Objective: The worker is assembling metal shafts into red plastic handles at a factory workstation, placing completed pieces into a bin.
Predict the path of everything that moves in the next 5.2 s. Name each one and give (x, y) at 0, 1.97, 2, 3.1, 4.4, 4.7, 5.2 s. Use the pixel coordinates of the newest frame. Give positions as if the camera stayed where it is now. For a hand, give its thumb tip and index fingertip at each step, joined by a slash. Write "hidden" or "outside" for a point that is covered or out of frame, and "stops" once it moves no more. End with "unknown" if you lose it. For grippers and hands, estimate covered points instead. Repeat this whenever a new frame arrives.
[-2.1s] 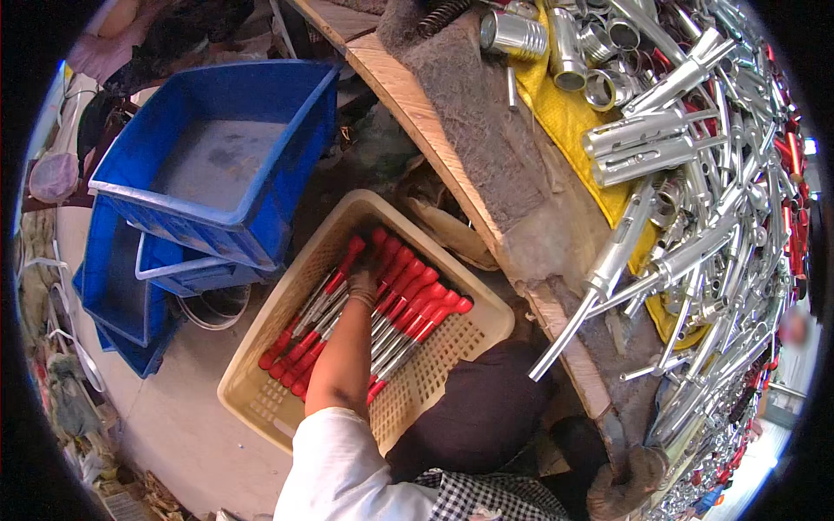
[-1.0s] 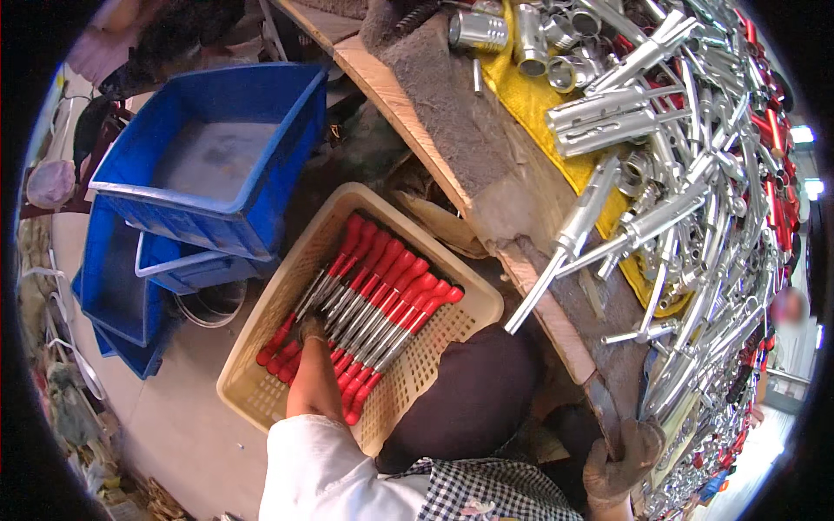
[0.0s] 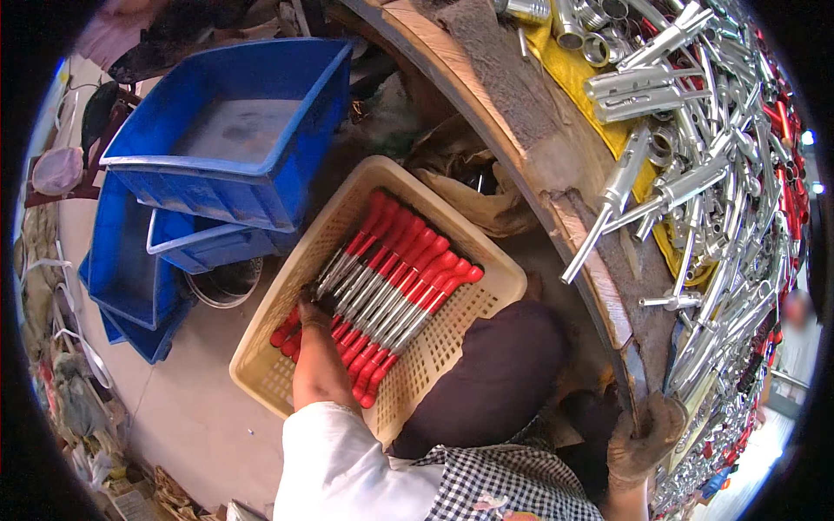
left hand: (302, 282)/(312, 276) (348, 280)/(336, 267) (351, 280)/(341, 267) (343, 277)/(329, 264) (337, 288)/(330, 280) (378, 310)/(365, 290) (447, 311)/(448, 280)
right hand: (630, 412)/(655, 399) (630, 417)/(661, 399) (632, 416)/(662, 399) (634, 414)/(652, 406) (630, 407)/(651, 393) (622, 406)/(644, 392) (608, 482)/(638, 459)

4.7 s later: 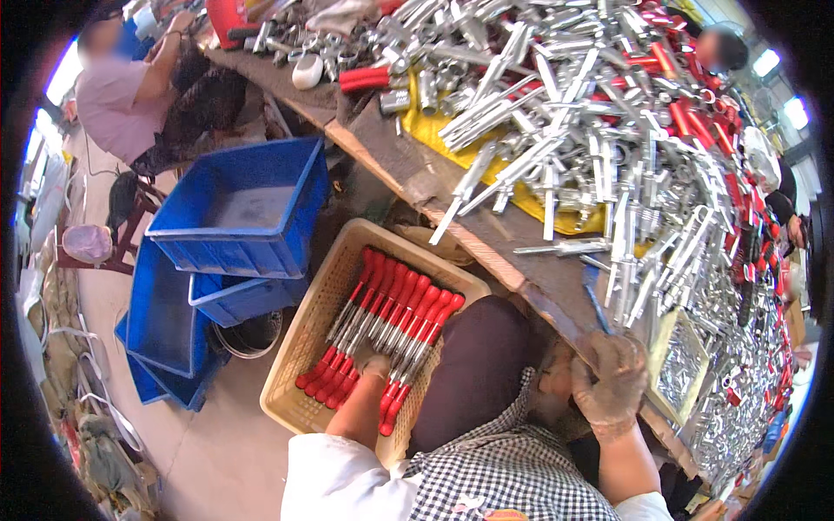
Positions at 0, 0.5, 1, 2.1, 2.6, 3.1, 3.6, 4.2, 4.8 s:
short steel sleeve: hidden hidden hidden (698, 422) (686, 408) hidden hidden (657, 451) outside
steel shaft with thin rod: hidden hidden hidden hidden hidden hidden (686, 266) (661, 366) (701, 333)
left hand: (381, 353)/(368, 338) (407, 311)/(402, 289) (633, 432)/(651, 433) (682, 297)/(696, 272) (713, 250)/(703, 208) (695, 189)/(677, 150) (685, 266)/(685, 276) (664, 357)/(671, 358) (688, 359)/(691, 338)
right hand: (583, 362)/(596, 341) (590, 432)/(609, 400) (678, 398)/(706, 393) (690, 421)/(697, 412) (679, 409)/(689, 397) (690, 401)/(691, 385) (686, 405)/(698, 398) (656, 467)/(662, 447) (658, 448)/(663, 447)

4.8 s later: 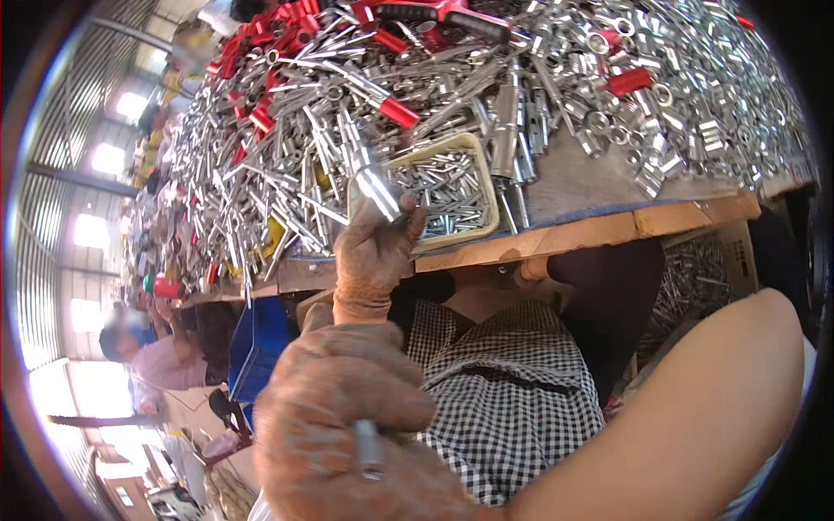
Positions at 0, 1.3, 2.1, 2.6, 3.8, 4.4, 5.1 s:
short steel sleeve: (369, 449) (479, 256) (591, 178) (575, 213) (557, 246) (560, 246) (468, 326)
steel shaft with thin rod: (366, 169) (358, 230) (473, 171) (548, 137) hidden hidden hidden
steel barrel tube: hidden hidden hidden hidden hidden (455, 162) (447, 323)
left hand: (369, 204)/(383, 176) (358, 237)/(370, 219) (368, 228)/(343, 199) (388, 231)/(381, 206) (546, 152)/(527, 121) (440, 134)/(425, 110) (435, 287)/(454, 304)
right hand: (436, 297)/(444, 290) (498, 290)/(482, 258) (566, 193)/(559, 159) (567, 201)/(547, 176) (579, 290)/(584, 237) (584, 291)/(581, 257) (467, 359)/(469, 291)

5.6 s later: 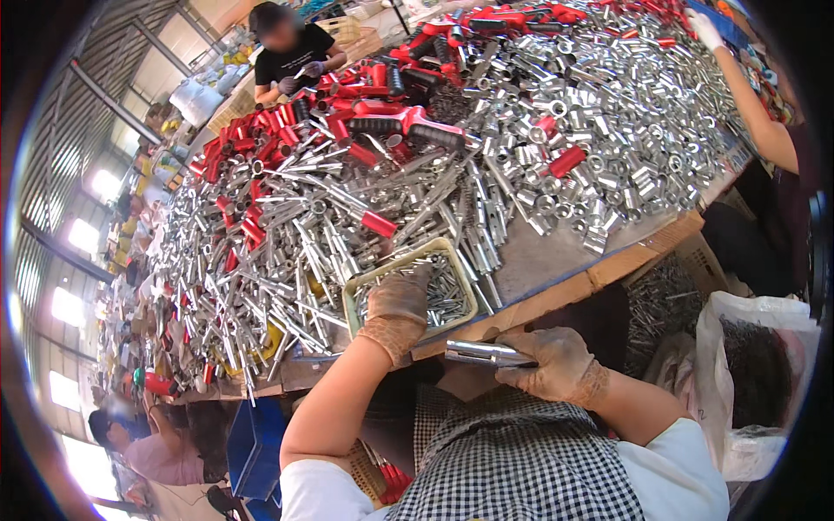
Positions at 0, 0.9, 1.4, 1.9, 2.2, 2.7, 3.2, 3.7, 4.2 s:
short steel sleeve: (474, 352) (507, 364) (504, 395) (503, 399) (503, 394) (497, 403) (485, 406) (481, 382) (503, 304)
steel barrel tube: (469, 354) hidden hidden hidden hidden hidden hidden (459, 387) (466, 287)
left hand: (420, 291)/(422, 272) (483, 356)/(490, 350) (480, 388)/(484, 383) (482, 397)/(479, 389) (490, 409)/(492, 391) (476, 413)/(474, 404) (488, 427)/(461, 402) (468, 399)/(458, 374) (394, 246)/(391, 207)
right hand: (502, 378)/(500, 340) (499, 389)/(493, 352) (498, 420)/(489, 380) (498, 421)/(493, 383) (498, 416)/(498, 386) (494, 421)/(495, 388) (496, 427)/(489, 385) (518, 393)/(490, 347) (514, 337)/(499, 301)

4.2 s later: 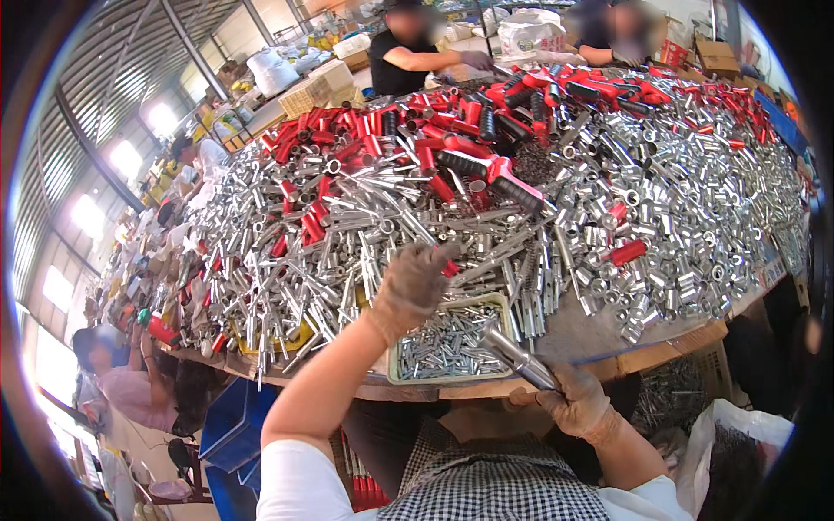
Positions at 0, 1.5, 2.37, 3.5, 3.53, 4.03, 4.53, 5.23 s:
short steel sleeve: (532, 369) (484, 442) (446, 477) hidden hidden hidden hidden hidden
steel barrel tube: (503, 345) (472, 430) (449, 452) hidden hidden hidden hidden hidden
red cylindrical sleeve: (447, 267) (450, 404) (453, 405) (435, 377) (438, 381) (432, 365) (440, 357) (471, 463)
red and black pistol-grip handle: (502, 175) (502, 175) (502, 175) (502, 175) (502, 175) (491, 174) (561, 219) (540, 469)
left hand: (444, 288)/(452, 252) (456, 429)/(473, 394) (458, 427)/(473, 422) (453, 394)/(452, 375) (452, 394)/(452, 376) (451, 389)/(447, 369) (456, 384)/(451, 364) (462, 473)/(457, 455)
right hand: (534, 401)/(529, 365) (490, 458)/(472, 430) (521, 269)/(541, 263) (444, 378)/(433, 345) (441, 375)/(432, 340) (494, 213)/(502, 163) (561, 268)/(545, 241) (533, 471)/(514, 459)

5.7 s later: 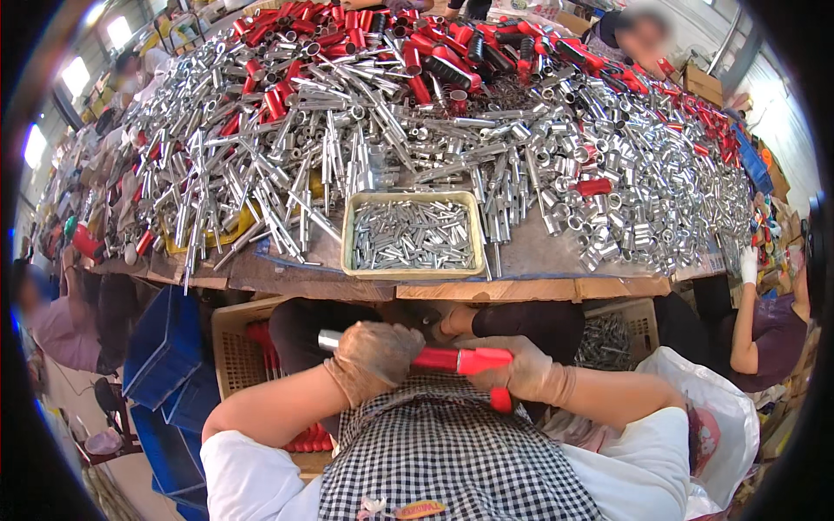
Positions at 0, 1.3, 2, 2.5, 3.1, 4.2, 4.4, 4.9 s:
short steel sleeve: (334, 341) (308, 266) (337, 326) (341, 331) (336, 347) (323, 385) (438, 358) (391, 336)
red cylindrical sleeve: (435, 358) (420, 327) (437, 353) (436, 350) (417, 361) (433, 347) hidden hidden
red and black pistol-grip handle: (493, 367) (476, 369) (492, 372) (489, 363) (468, 363) (465, 355) hidden hidden
left hand: (409, 357)/(407, 347) (381, 303)/(385, 290) (413, 351)/(398, 337) (412, 349)/(402, 342) (402, 366)/(401, 353) (351, 415)/(417, 340) (433, 375)/(435, 331) (410, 348)/(401, 313)
right hand: (475, 385)/(462, 353) (467, 352)/(444, 356) (474, 386)/(461, 366) (474, 377)/(463, 355) (459, 384)/(445, 359) (464, 341)/(424, 322) (393, 375)/(375, 351) (468, 202)/(468, 181)

